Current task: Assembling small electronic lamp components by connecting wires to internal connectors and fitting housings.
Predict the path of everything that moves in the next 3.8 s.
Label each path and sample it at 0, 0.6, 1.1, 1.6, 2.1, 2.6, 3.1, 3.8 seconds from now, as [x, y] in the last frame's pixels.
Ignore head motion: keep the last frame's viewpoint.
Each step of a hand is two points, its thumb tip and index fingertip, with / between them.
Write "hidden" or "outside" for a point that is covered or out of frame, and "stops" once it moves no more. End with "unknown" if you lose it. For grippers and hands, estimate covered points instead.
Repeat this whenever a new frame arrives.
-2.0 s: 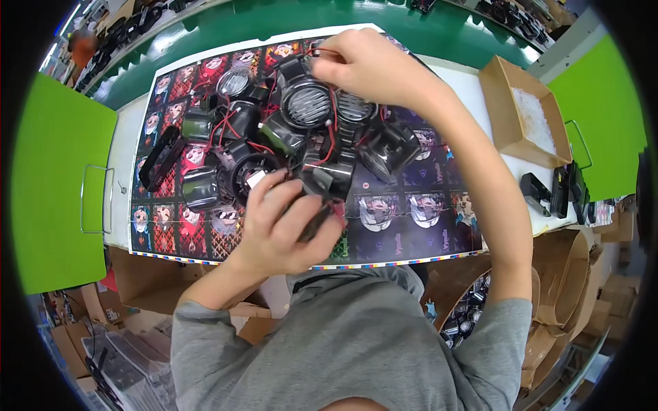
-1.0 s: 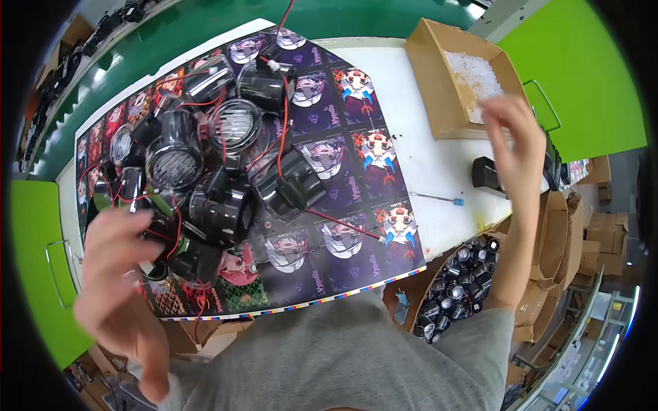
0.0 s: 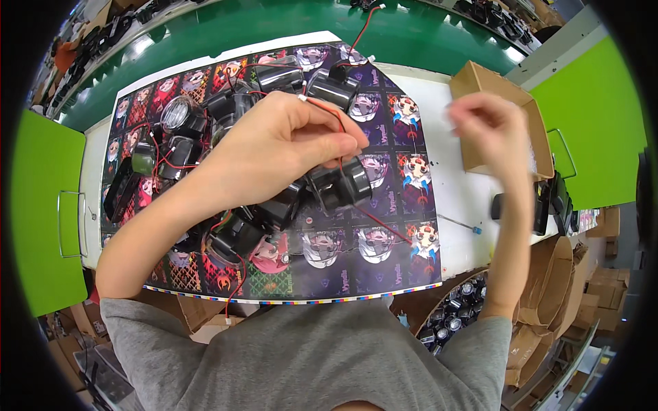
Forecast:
black cylindrical lamp housing with red wires: [340, 185] [344, 187] [346, 179] [347, 177] [347, 179] [346, 187] [380, 191] [387, 231]
small translucent ring: hidden hidden [401, 135] [428, 99] [421, 111] [411, 113] [405, 159] [394, 213]
left hand: [355, 147]/[360, 150] [374, 130]/[378, 138] [415, 111]/[411, 115] [409, 116]/[406, 118] [411, 113]/[409, 119] [411, 131]/[410, 132] [388, 187]/[384, 179] [406, 229]/[388, 186]
right hand: [453, 112]/[452, 112] [402, 148]/[403, 139] [409, 138]/[407, 132] [443, 103]/[429, 91] [434, 118]/[418, 98] [419, 107]/[410, 96] [434, 116]/[427, 104] [468, 164]/[451, 151]

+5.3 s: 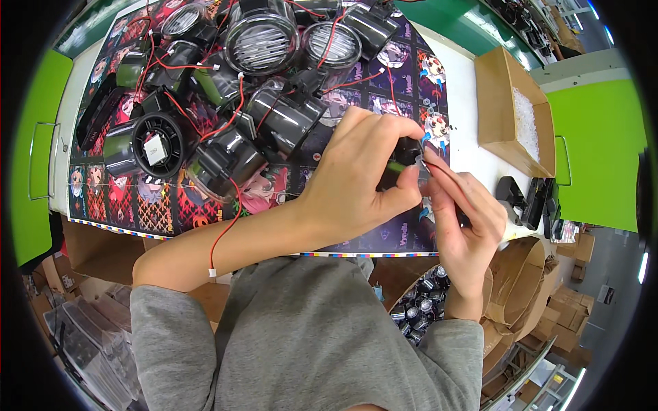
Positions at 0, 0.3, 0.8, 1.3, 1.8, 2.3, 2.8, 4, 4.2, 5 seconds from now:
black cylindrical lamp housing with red wires: [399, 162] [397, 164] [393, 164] [395, 166] [397, 169] [407, 171] [390, 176] [366, 195] [382, 188] [381, 189]
left hand: [401, 168]/[416, 133] [398, 160]/[412, 136] [395, 154]/[410, 133] [397, 156]/[414, 138] [396, 159]/[414, 141] [400, 167]/[419, 143] [408, 145]/[410, 135] [366, 150]/[377, 129] [406, 124]/[412, 115] [436, 109]/[439, 106]
right hand: [433, 189]/[430, 149] [426, 191]/[424, 149] [412, 186]/[424, 150] [423, 182]/[431, 152] [424, 190]/[434, 152] [422, 189]/[437, 157] [422, 173]/[429, 141] [416, 97]/[411, 86] [434, 116]/[430, 105] [467, 98]/[460, 78]

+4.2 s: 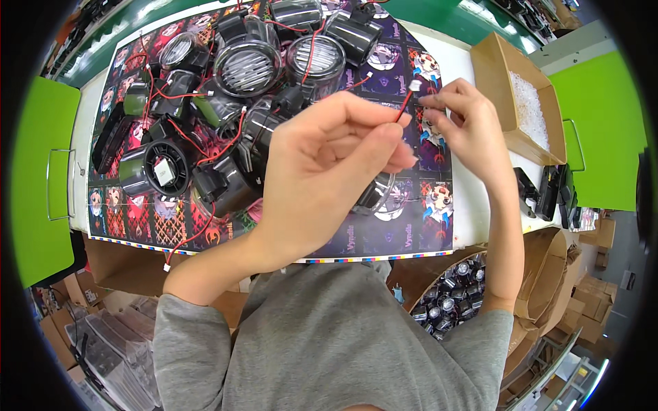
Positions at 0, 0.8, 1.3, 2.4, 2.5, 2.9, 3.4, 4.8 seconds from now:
black cylindrical lamp housing with red wires: [372, 191] [373, 192] [376, 190] [386, 159] [399, 162] [400, 164] [397, 168] [396, 174]
thin metal pick with blue end: hidden [507, 88] [498, 94] [417, 178] [418, 179] hidden hidden hidden
small translucent ring: hidden [443, 85] [433, 105] [406, 160] [407, 164] [408, 158] stops
left hand: [389, 127]/[398, 117] [418, 108]/[425, 105] [424, 113]/[432, 111] [381, 175]/[395, 120] [384, 185]/[396, 134] [392, 170]/[415, 123] [391, 170]/[416, 129] [397, 166]/[415, 136]
right hand: [433, 113]/[428, 103] [451, 93]/[441, 72] [442, 110]/[439, 65] [453, 181]/[469, 90] [460, 161]/[446, 103] [438, 189]/[427, 156] [425, 191]/[417, 162] [417, 177]/[422, 149]

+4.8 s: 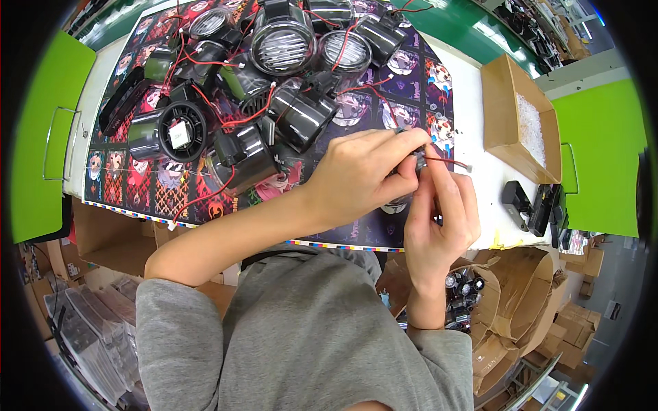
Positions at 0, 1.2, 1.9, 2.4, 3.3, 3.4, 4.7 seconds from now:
black cylindrical lamp housing with red wires: [403, 170] [406, 163] [393, 158] [395, 154] outside outside outside
black cylindrical lamp housing with red wires: [302, 112] [302, 112] [302, 112] [302, 112] [302, 112] [302, 112] [356, 131]
small translucent ring: [419, 156] hidden [408, 141] hidden hidden hidden hidden
left hand: [404, 162]/[425, 135] [410, 167]/[438, 135] [398, 144]/[417, 124] [407, 125]/[418, 112] outside outside [345, 124]/[340, 119]
right hand: [422, 174]/[431, 146] [430, 171]/[439, 161] [443, 168]/[443, 150] [412, 123]/[424, 117] [466, 165]/[466, 160] [466, 162]/[465, 157] [393, 138]/[383, 114]

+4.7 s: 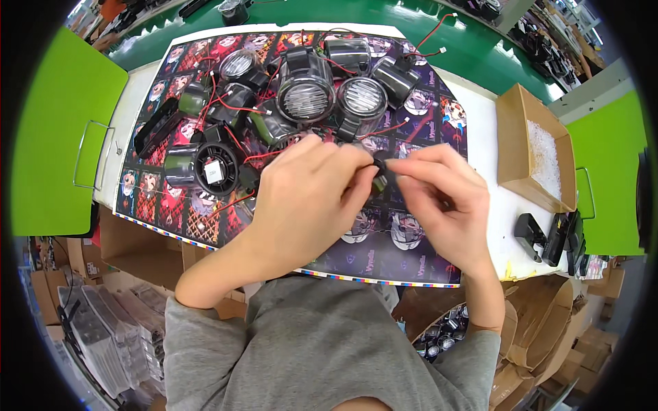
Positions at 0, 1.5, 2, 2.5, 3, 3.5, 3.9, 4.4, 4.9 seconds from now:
black cylindrical lamp housing with red wires: [372, 177] hidden [406, 179] [407, 194] [405, 187] [400, 183] stops
thin metal pick with blue end: hidden hidden hidden [502, 151] [444, 175] [445, 180] hidden hidden hidden
small translucent ring: hidden [449, 156] [426, 170] [423, 168] [413, 160] [412, 160] [412, 162] [412, 165] hidden
left hand: [363, 169]/[358, 166] [432, 158]/[445, 143] [423, 194]/[418, 154] [407, 179]/[427, 159] [402, 164]/[413, 146] [398, 161]/[415, 138] [396, 169]/[418, 133] [397, 170]/[418, 135] [405, 172]/[420, 141]
right hand: [406, 181]/[397, 160] [462, 163]/[464, 143] [465, 131]/[464, 122] [478, 145]/[491, 111] [424, 164]/[418, 147] [426, 176]/[421, 151] [428, 195]/[422, 158] stops

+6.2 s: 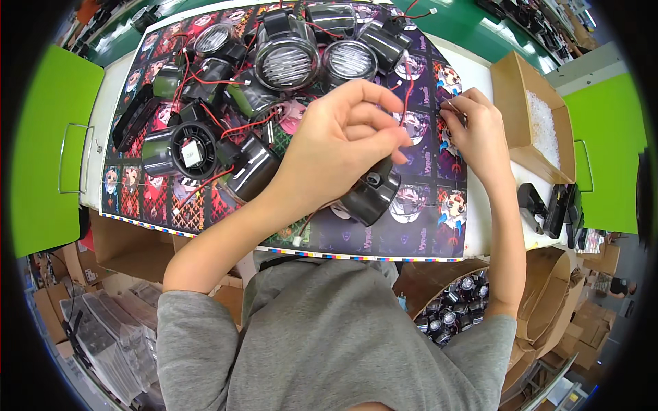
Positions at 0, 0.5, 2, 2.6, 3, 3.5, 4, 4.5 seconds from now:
black cylindrical lamp housing with red wires: [368, 193] [379, 189] [408, 161] [412, 149] [406, 150] [410, 155] [410, 152] [406, 151]
thin metal pick with blue end: hidden [494, 99] [540, 142] hidden hidden hidden hidden hidden
small translucent ring: hidden [472, 87] [422, 149] [422, 134] [423, 137] hidden hidden hidden
left hand: [401, 132]/[402, 112] [427, 104]/[436, 99] [403, 178]/[406, 124] [407, 145]/[419, 115] [415, 145]/[428, 118] [411, 151]/[431, 114] [409, 146]/[433, 106] [413, 145]/[432, 114]
right hand: [446, 113]/[448, 105] [479, 81]/[461, 70] [499, 116]/[485, 100] [453, 160]/[447, 130] [440, 171]/[434, 136] [437, 172]/[435, 136] [434, 176]/[429, 135] [429, 168]/[428, 130]

